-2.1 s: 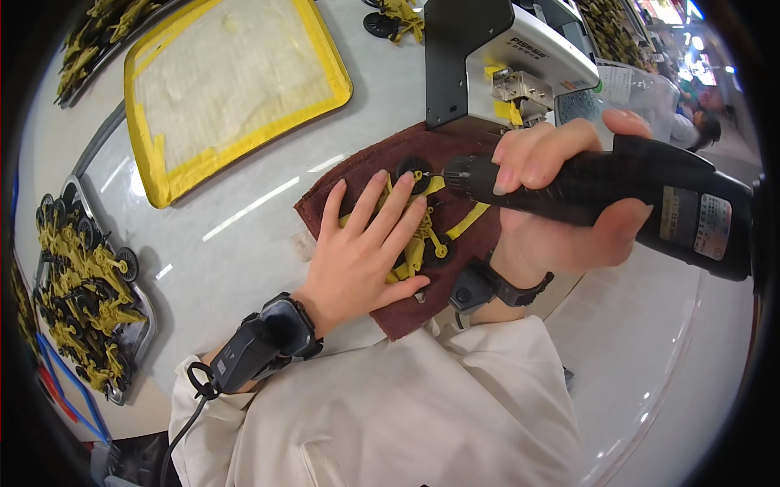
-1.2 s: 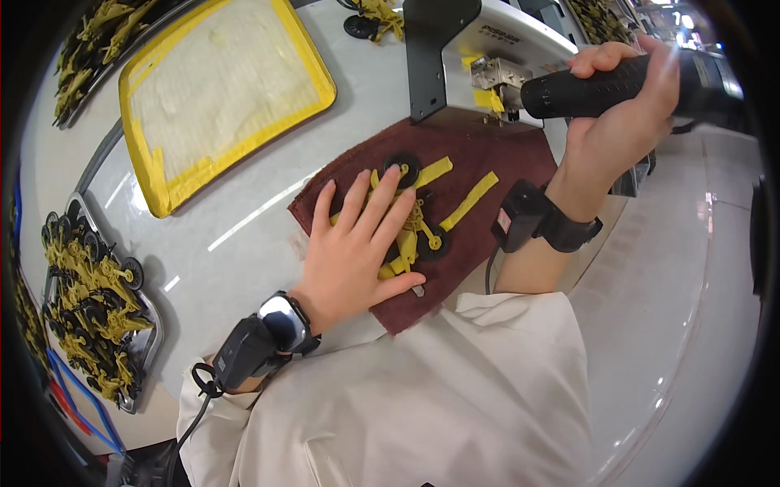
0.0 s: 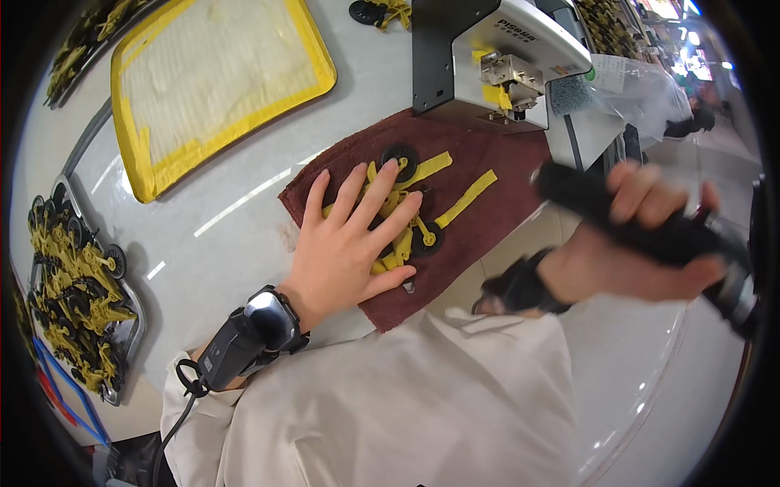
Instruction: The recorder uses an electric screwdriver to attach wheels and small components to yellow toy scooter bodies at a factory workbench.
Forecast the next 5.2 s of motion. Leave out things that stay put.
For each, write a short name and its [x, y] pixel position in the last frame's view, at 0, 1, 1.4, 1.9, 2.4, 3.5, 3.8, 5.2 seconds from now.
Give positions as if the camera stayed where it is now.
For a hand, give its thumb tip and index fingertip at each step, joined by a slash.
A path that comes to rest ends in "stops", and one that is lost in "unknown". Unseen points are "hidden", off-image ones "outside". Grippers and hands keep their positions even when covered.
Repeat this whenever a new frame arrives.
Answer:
black electric screwdriver: [646, 231] [556, 418] [622, 257] [567, 142] [579, 125] stops
yellow toy motorcycle: [388, 219] [392, 212] [362, 266] hidden hidden hidden hidden hidden
steel tray: [80, 292] [80, 292] [80, 292] [80, 292] [80, 292] [57, 383] hidden hidden
empty yellow tray with white liner: [219, 83] [219, 83] [219, 83] [219, 83] [219, 83] [219, 83] [219, 83] [220, 54]
left hand: [408, 269]/[417, 201] [412, 265]/[424, 190] [381, 306]/[377, 236] [99, 321]/[46, 319] [95, 267]/[64, 251] [108, 463]/[106, 465] unknown
right hand: [713, 296]/[705, 188] [482, 389]/[516, 279] [667, 232]/[657, 178] [569, 134]/[577, 121] [169, 196]/[161, 130] unknown

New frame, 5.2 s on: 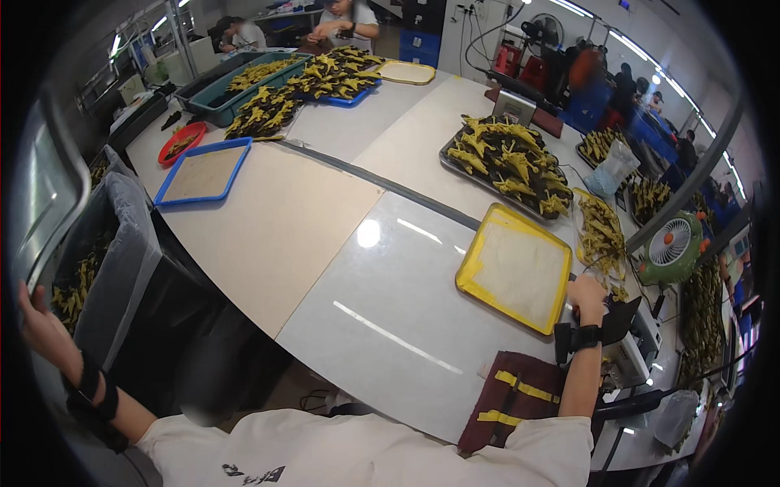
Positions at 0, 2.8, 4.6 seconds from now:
steel tray: [55, 195] [412, 251] [412, 251]
empty yellow tray with white liner: [516, 268] [324, 154] [324, 154]
steel tray heaped with toy motorcycles: [507, 166] [531, 213] [529, 222]
right hand: [573, 284]/[580, 288] [498, 270]/[508, 258] [490, 254]/[535, 207]

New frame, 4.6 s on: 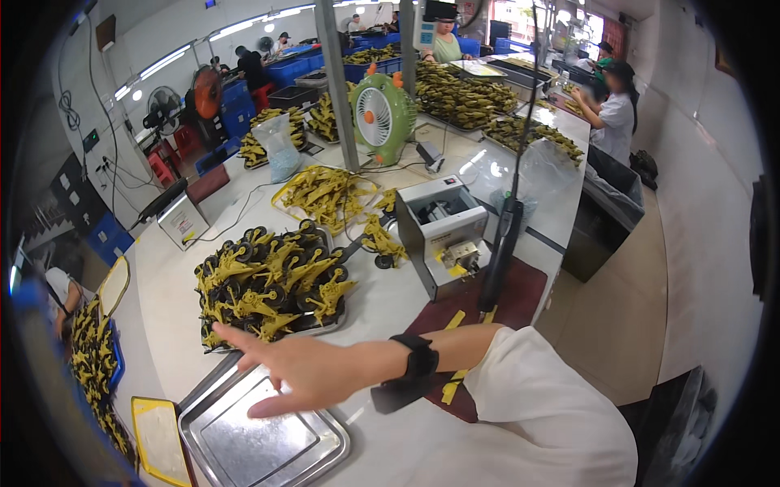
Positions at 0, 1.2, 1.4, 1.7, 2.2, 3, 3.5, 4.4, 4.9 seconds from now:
empty blue tray: hidden [625, 179] [611, 170] [587, 146] [575, 137] [554, 122] stops
yellow-edged tray with rows of toy motorcycles: [534, 138] [534, 138] [534, 138] [534, 138] [534, 138] [534, 138] [534, 138] [580, 198] [581, 204]
left hand: [143, 464]/[131, 462] [235, 437]/[235, 432] [264, 438]/[264, 435] [284, 453]/[286, 450] outside [224, 457]/[195, 453] [208, 462]/[182, 459] [273, 335]/[247, 314] [560, 297]/[548, 283]
right hand: [261, 411]/[235, 326] [637, 199]/[631, 201] [628, 186]/[624, 191] [606, 153]/[604, 153] [592, 194]/[589, 189] [566, 193]/[562, 192] [562, 180]/[556, 180] [599, 250]/[589, 248] [607, 251]/[598, 243]

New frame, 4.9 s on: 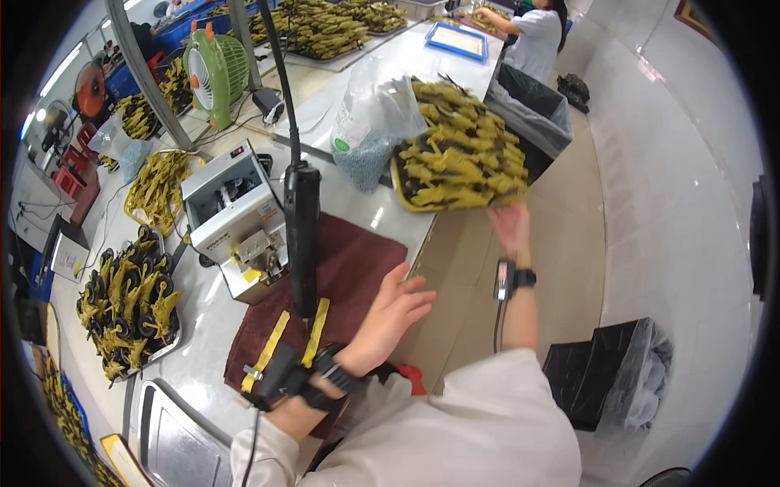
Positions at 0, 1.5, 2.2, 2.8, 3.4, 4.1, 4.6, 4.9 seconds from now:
steel tray heaped with toy motorcycles: [128, 304] [128, 304] [128, 304] [128, 304] [128, 304] [158, 290] [155, 310] [152, 323]
yellow-edged tray with rows of toy motorcycles: [457, 146] [548, 415] outside hidden [93, 394] [93, 366] stops
left hand: [419, 294]/[412, 264] [539, 452]/[481, 368] outside [128, 471]/[116, 457] [122, 439]/[117, 429] [121, 418]/[122, 417] [118, 420]/[115, 417] [116, 416]/[114, 417]
right hand: [522, 197]/[509, 186] [589, 383]/[621, 354] outside [132, 455]/[121, 439] [124, 419]/[127, 405] [199, 319]/[207, 289] [197, 353]/[199, 337] [200, 384]/[204, 372]

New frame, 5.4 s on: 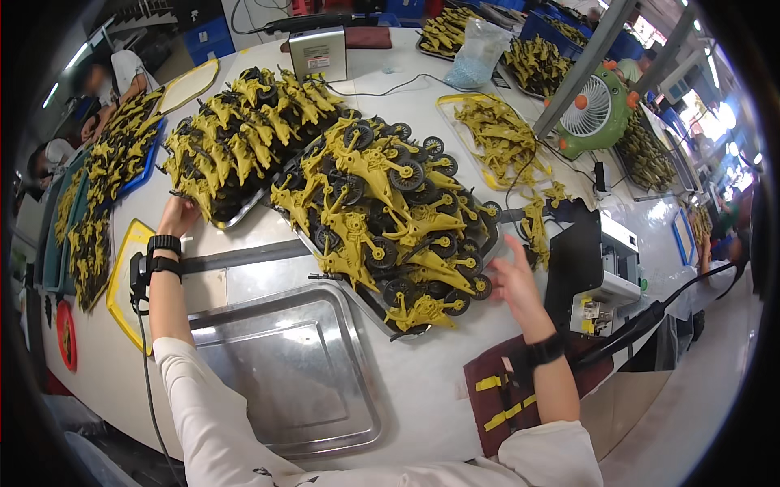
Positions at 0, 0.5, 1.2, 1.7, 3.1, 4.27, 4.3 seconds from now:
steel tray: [283, 371] [283, 371] [283, 371] [283, 371] [223, 408] [217, 390] [217, 390]
empty yellow tray with white liner: [132, 282] [132, 282] [132, 282] [132, 282] [132, 282] [236, 119] [239, 118]
steel tray heaped with toy motorcycles: [385, 223] [400, 254] [407, 289] [404, 288] [379, 288] stops
yellow-edged tray with rows of toy motorcycles: [250, 144] [265, 150] [327, 137] [375, 110] stops
left hand: [204, 190]/[204, 182] [208, 202]/[210, 193] [240, 155]/[252, 155] [260, 151]/[264, 145] [208, 359]/[174, 329] [236, 157]/[231, 162] [249, 159]/[243, 157]
right hand: [506, 262]/[516, 242] [490, 315]/[513, 287] [505, 375]/[516, 355] [503, 362]/[503, 354] [517, 356]/[516, 340] [584, 406]/[586, 396] [585, 407]/[584, 398]

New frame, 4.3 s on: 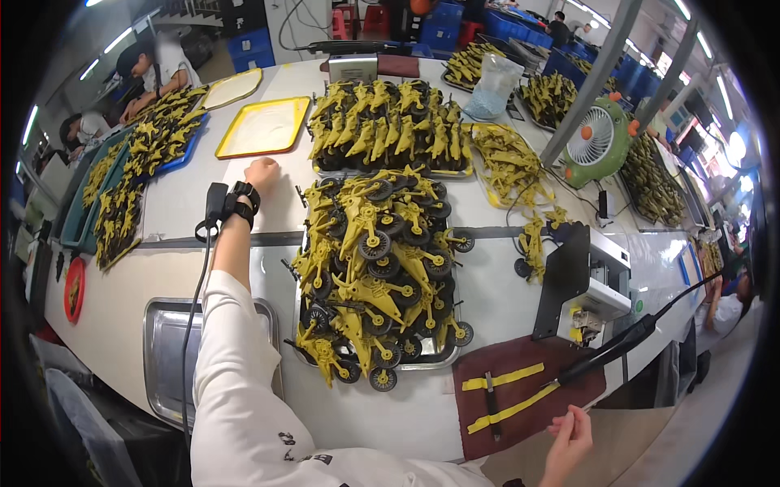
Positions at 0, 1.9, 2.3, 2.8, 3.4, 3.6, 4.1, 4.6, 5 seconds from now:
black electric screwdriver: [609, 351] [613, 386] [644, 359] [603, 392] [589, 396] [586, 392] [640, 350] [582, 407] [574, 398]
left hand: [269, 166]/[263, 164] [499, 440]/[525, 398] [501, 430]/[512, 380] [499, 427]/[506, 371] stops
right hand: [569, 412]/[570, 404] [611, 373]/[634, 358] [678, 387]/[683, 330] [621, 430]/[639, 346] [605, 430]/[621, 354] [592, 430]/[620, 352] [671, 374]/[676, 316] [596, 450]/[623, 360] [585, 442]/[612, 357]

